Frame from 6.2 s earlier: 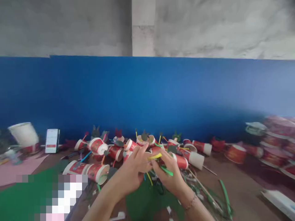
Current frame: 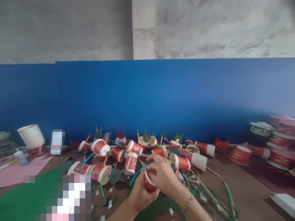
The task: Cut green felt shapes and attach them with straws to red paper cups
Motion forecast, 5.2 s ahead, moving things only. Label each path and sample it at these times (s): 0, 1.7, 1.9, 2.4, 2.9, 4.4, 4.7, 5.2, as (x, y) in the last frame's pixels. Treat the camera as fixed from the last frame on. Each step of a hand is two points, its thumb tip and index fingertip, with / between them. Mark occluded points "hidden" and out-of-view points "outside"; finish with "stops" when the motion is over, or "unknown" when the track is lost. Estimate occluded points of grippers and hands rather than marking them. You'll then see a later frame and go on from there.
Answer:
red paper cup: (150, 180) (142, 165) (141, 167) (143, 167) (151, 175) stops
yellow straw: hidden (140, 164) (139, 169) (148, 184) (160, 194) hidden hidden hidden
green straw: (144, 165) (145, 157) (144, 158) (145, 159) (151, 169) hidden (152, 165) (150, 163)
left hand: (158, 190)/(154, 175) (144, 171)/(136, 159) (142, 170)/(138, 160) (151, 177)/(139, 160) (156, 183)/(146, 164) (154, 182)/(151, 168) stops
right hand: (151, 172)/(147, 176) (142, 176)/(147, 188) (145, 184)/(149, 194) unknown

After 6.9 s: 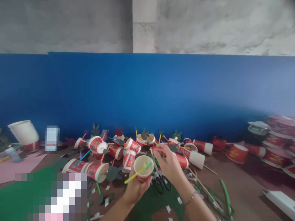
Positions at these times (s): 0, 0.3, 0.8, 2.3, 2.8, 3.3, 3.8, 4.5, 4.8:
red paper cup: (143, 168) (147, 172) (149, 173) (146, 173) (147, 172) (147, 172) (150, 175) (148, 173) (146, 172)
yellow straw: (134, 176) (137, 176) (136, 166) (140, 167) (138, 166) (135, 169) (138, 166) (136, 165) (132, 165)
green straw: (148, 165) (156, 166) hidden hidden (153, 165) (153, 169) (153, 166) (148, 161) (147, 160)
left hand: (152, 177)/(149, 164) (156, 182)/(153, 166) (152, 181)/(151, 165) (149, 175)/(147, 167) (153, 178)/(147, 162) (154, 179)/(149, 164) (153, 178)/(153, 167) (152, 173)/(151, 166) (152, 173)/(150, 163)
right hand: (155, 153)/(154, 150) (151, 169)/(149, 170) (154, 158)/(151, 157) (146, 168)/(140, 166) (147, 161)/(142, 158) (150, 162)/(148, 164) (153, 163)/(149, 162) (155, 156)/(151, 151) (152, 164)/(151, 156)

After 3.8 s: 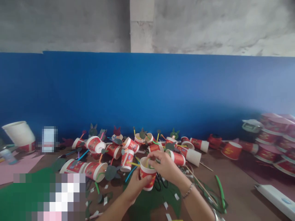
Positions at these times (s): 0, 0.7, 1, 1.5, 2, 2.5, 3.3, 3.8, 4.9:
red paper cup: (148, 173) (146, 171) (144, 170) (147, 175) (148, 179) (142, 168) (139, 165) (140, 167) (141, 166)
yellow straw: (136, 165) (134, 164) (130, 163) (132, 167) (133, 171) (135, 173) (136, 167) (131, 176) (148, 177)
green straw: (151, 164) (146, 159) (144, 158) (151, 163) (150, 167) (147, 161) (142, 153) (144, 152) (143, 155)
left hand: (151, 176)/(151, 165) (150, 171)/(149, 164) (150, 171)/(148, 161) (152, 177)/(152, 169) (153, 185)/(154, 175) (148, 170)/(148, 165) (150, 174)/(142, 155) (149, 176)/(145, 157) (145, 171)/(145, 160)
right hand: (150, 161)/(147, 161) (152, 155)/(149, 149) (149, 162)/(148, 155) (150, 157)/(149, 161) (148, 162)/(147, 164) (141, 174)/(135, 170) (138, 171)/(150, 144) (143, 164)/(145, 145) (149, 157)/(152, 161)

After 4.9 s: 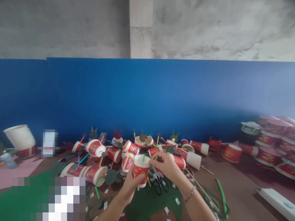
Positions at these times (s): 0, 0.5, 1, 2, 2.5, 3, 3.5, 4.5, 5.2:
red paper cup: (142, 170) (146, 175) (148, 174) (153, 185) (148, 184) (147, 178) (148, 177) (147, 191) (148, 181)
yellow straw: (148, 180) (138, 160) (139, 160) (150, 171) hidden hidden hidden hidden hidden
green straw: (144, 158) (151, 168) (153, 166) (155, 170) (151, 170) (150, 168) (149, 166) (151, 173) (150, 167)
left hand: (145, 175)/(146, 164) (151, 188)/(150, 166) (137, 164)/(140, 158) (150, 174)/(153, 173) (147, 169)/(149, 173) (144, 166)/(146, 171) (145, 161)/(145, 167) (147, 166)/(148, 173) (147, 162)/(154, 158)
right hand: (150, 161)/(153, 164) (153, 172)/(151, 171) (153, 165)/(158, 174) (153, 173)/(160, 177) (151, 171)/(154, 175) (153, 169)/(152, 173) (152, 160)/(155, 171) (159, 180)/(153, 184) (154, 165)/(159, 177)

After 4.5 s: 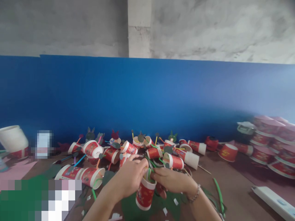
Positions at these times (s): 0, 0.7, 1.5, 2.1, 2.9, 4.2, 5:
red paper cup: (146, 193) (147, 183) (146, 187) (150, 167) (151, 167) (140, 183) (142, 175)
yellow straw: hidden hidden hidden (144, 156) (142, 157) (128, 174) (134, 165)
green straw: (149, 174) (148, 168) (151, 169) (157, 164) (154, 160) (150, 170) (154, 173)
left hand: (145, 167)/(146, 174) (146, 163)/(152, 159) (147, 167)/(149, 169) (158, 182)/(152, 156) (160, 180)/(154, 157) (144, 182)/(136, 171) (145, 201)/(154, 194)
right hand: (157, 181)/(151, 185) (153, 166)/(157, 178) (150, 171)/(150, 176) (153, 159)/(157, 170) (155, 159)/(154, 158) (162, 163)/(160, 167) (166, 164)/(160, 169)

